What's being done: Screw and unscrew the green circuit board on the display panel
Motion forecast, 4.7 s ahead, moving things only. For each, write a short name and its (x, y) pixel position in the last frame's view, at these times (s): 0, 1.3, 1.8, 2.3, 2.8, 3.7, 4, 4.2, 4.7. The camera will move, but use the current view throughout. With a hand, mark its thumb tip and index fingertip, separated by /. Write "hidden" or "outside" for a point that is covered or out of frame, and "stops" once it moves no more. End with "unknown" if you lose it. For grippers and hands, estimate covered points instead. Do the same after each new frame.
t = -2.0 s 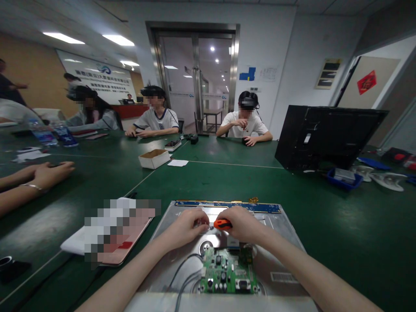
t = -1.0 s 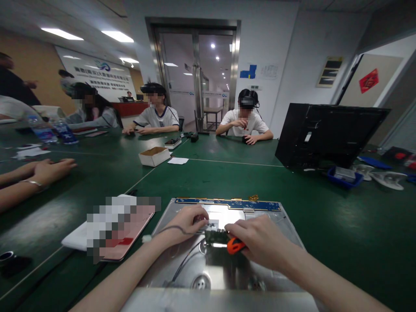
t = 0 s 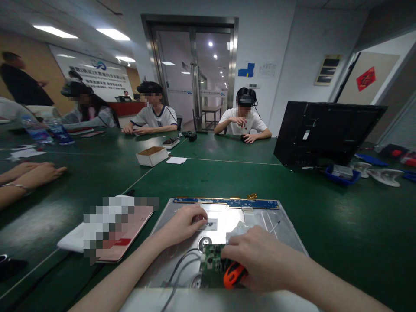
orange-handled screwdriver: (234, 274) (227, 285) (272, 218) (284, 229) (287, 228) (260, 210) stops
green circuit board: (221, 265) (221, 265) (250, 253) stops
silver display panel: (226, 257) (226, 257) (226, 257) (226, 256) (234, 252) (246, 248) stops
left hand: (205, 221)/(206, 224) (205, 226)/(207, 228) (203, 226)/(207, 225) (206, 223)/(209, 225) (215, 219)/(217, 222) (223, 214)/(227, 217) (225, 211)/(224, 215) (230, 219)/(229, 224) (231, 229)/(230, 230)
right hand: (238, 276)/(234, 266) (234, 293)/(227, 279) (249, 213)/(246, 225) (279, 207)/(269, 232) (282, 209)/(270, 232) (260, 190)/(243, 208) (261, 190)/(246, 210) stops

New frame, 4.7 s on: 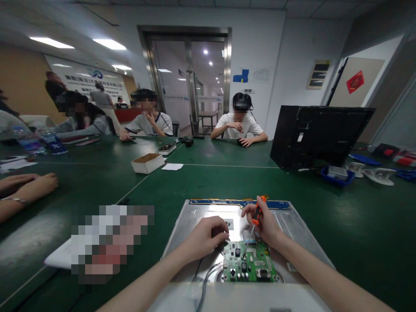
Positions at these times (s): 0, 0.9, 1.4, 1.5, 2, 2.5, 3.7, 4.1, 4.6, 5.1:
orange-handled screwdriver: (257, 217) (256, 216) (256, 216) (256, 216) (256, 216) (259, 206) (233, 208) (233, 208) (232, 209) (229, 212)
left hand: (228, 237)/(227, 238) (227, 244)/(228, 245) (225, 242)/(230, 246) (226, 242)/(229, 246) (227, 241)/(228, 244) (224, 245)/(227, 244) (225, 243)/(228, 245) (225, 243)/(227, 244) (224, 244)/(229, 245) (224, 244)/(226, 246)
right hand: (255, 196)/(246, 218) (256, 196)/(244, 217) (255, 196)/(244, 217) (255, 196)/(245, 218) (255, 196)/(244, 217) (256, 190)/(255, 202) (234, 215)/(228, 205) (234, 216)/(227, 205) (234, 216)/(227, 206) (230, 220)/(223, 208)

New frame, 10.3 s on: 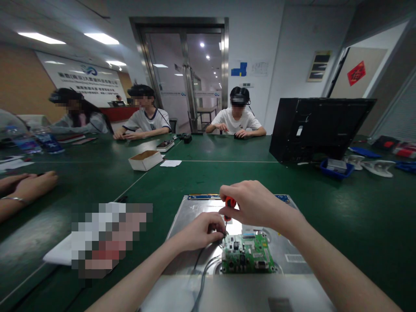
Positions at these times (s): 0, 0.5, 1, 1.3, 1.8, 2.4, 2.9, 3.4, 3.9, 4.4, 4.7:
right hand: (223, 210)/(226, 206) (229, 213)/(222, 209) (232, 216)/(224, 209) (227, 210)/(224, 205) (231, 215)/(223, 208) (230, 216)/(223, 207) (224, 211)/(224, 205) (230, 211)/(222, 201) (227, 214)/(222, 205) (222, 213)/(225, 208) (231, 215)/(222, 209)

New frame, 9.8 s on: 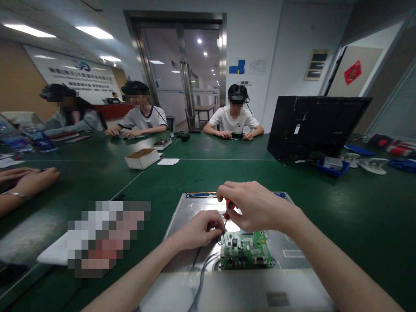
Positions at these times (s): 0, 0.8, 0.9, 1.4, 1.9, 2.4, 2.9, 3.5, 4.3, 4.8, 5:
right hand: (231, 212)/(221, 205) (227, 209)/(221, 202) (224, 210)/(222, 202) (226, 207)/(223, 201) (227, 208)/(221, 203) (230, 211)/(219, 203) (230, 210)/(219, 203) (217, 209)/(224, 204) (222, 211)/(217, 205) (217, 207)/(224, 204) (222, 209)/(217, 202)

